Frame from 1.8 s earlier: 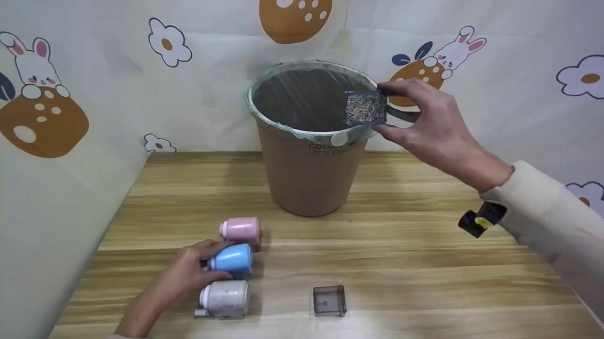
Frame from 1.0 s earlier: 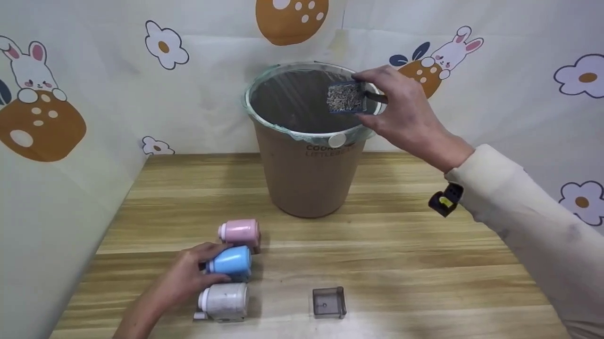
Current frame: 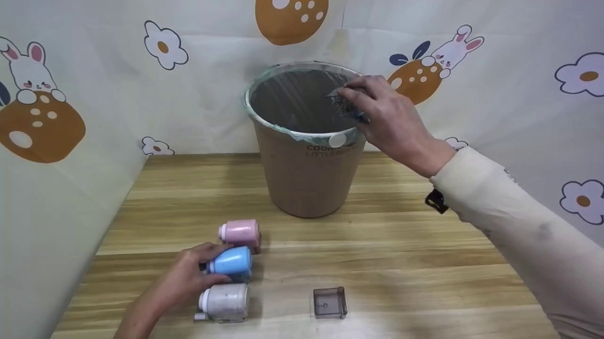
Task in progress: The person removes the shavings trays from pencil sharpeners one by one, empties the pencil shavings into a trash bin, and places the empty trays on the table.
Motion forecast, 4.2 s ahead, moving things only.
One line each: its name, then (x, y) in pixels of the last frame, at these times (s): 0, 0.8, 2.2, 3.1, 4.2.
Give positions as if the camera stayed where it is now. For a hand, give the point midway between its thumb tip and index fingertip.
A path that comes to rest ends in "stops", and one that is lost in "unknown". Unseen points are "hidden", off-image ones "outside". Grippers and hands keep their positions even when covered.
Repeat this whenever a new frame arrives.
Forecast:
translucent blue shavings tray: (347, 105) (341, 98) (357, 101) (377, 115) (371, 178)
right hand: (342, 106) (338, 104) (353, 105) (384, 116) (380, 182)

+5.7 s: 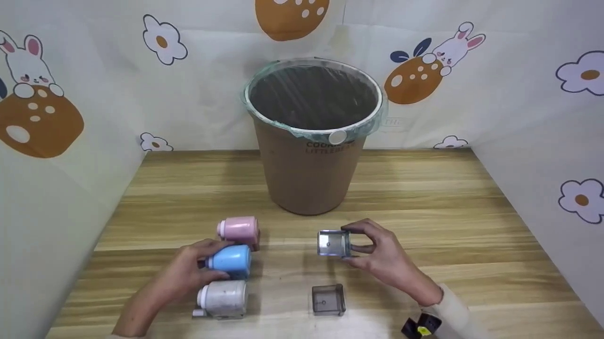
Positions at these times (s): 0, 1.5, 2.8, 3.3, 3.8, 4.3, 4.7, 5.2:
translucent blue shavings tray: (333, 243) (323, 266) stops
left hand: (227, 262) (229, 261) (228, 230) (233, 230) (231, 230) (232, 229) (229, 225) (226, 218)
right hand: (340, 249) (326, 271) (330, 262) (327, 254) (326, 253) (322, 249) (314, 240) (304, 226)

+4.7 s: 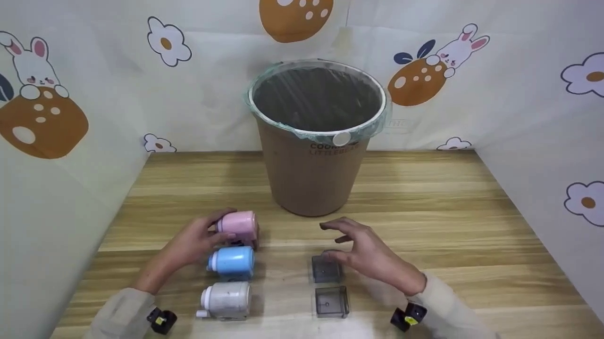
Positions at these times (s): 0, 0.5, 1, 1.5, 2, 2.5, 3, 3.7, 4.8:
pink pencil sharpener: (238, 227) (237, 222) (240, 215) (245, 211) (255, 210) (255, 210) (258, 212) (251, 213) (251, 221)
translucent pink shavings tray: hidden hidden hidden hidden hidden (279, 217) (283, 220) (287, 221) (329, 219)
left hand: (232, 226) (229, 220) (232, 212) (236, 210) (247, 207) (249, 209) (252, 211) (244, 212) (245, 217)
right hand: (317, 242) (307, 227) (300, 218) (287, 214) (276, 216) (270, 221) (273, 222) (289, 220) (336, 219)

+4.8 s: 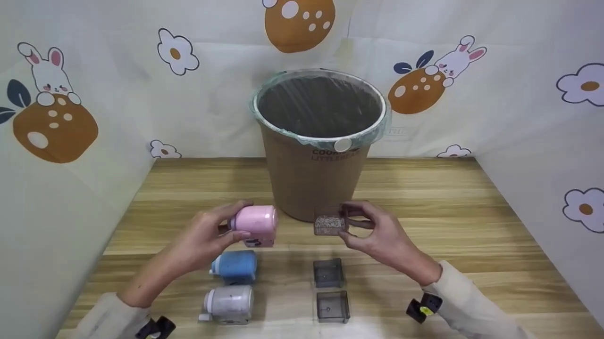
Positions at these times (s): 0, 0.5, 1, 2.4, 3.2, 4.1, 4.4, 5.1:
pink pencil sharpener: (255, 224) (252, 221) (249, 224) (240, 231) stops
translucent pink shavings tray: (330, 223) (358, 206) (376, 189) (380, 134) (369, 98) (357, 105) (353, 102) (361, 105)
left hand: (249, 221) (247, 219) (242, 222) (235, 229) stops
right hand: (337, 223) (365, 209) (384, 194) (389, 140) (377, 103) (352, 110) (351, 112) (363, 113)

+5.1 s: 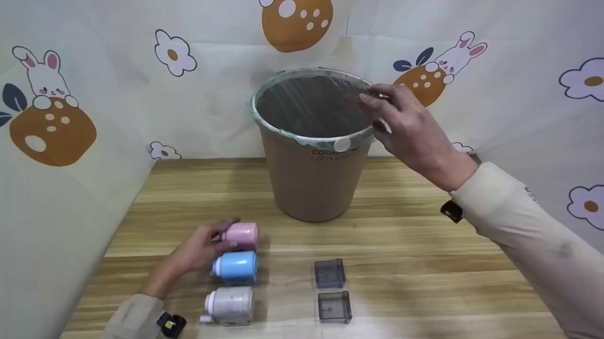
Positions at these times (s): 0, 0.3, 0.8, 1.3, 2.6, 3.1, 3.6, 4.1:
translucent pink shavings tray: (361, 104) (365, 108) (373, 118) (370, 139) (345, 194) (337, 212) (329, 226) (328, 233)
right hand: (363, 111) (373, 112) (381, 126) (378, 148) (352, 199) (343, 217) (335, 231) (333, 237)

